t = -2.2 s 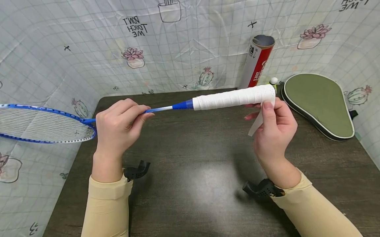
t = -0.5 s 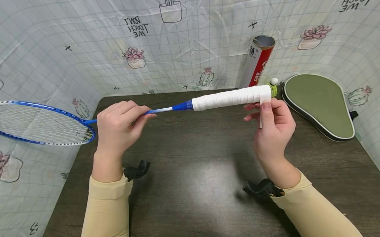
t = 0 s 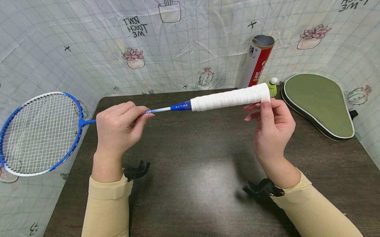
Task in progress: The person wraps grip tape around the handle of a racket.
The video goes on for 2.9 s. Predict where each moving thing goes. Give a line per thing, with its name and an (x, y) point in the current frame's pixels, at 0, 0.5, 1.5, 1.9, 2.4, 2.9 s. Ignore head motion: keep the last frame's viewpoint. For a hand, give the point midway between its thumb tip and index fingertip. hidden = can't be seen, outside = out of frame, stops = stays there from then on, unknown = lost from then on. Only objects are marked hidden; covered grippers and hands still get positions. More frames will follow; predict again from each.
blue and white badminton racket: (147, 112) (146, 113) (147, 117) (147, 117) (147, 119) (149, 119)
left hand: (156, 112) (156, 113) (159, 116) (160, 118) (160, 120) (162, 122)
right hand: (266, 104) (266, 104) (268, 107) (269, 107) (269, 106) (271, 93)

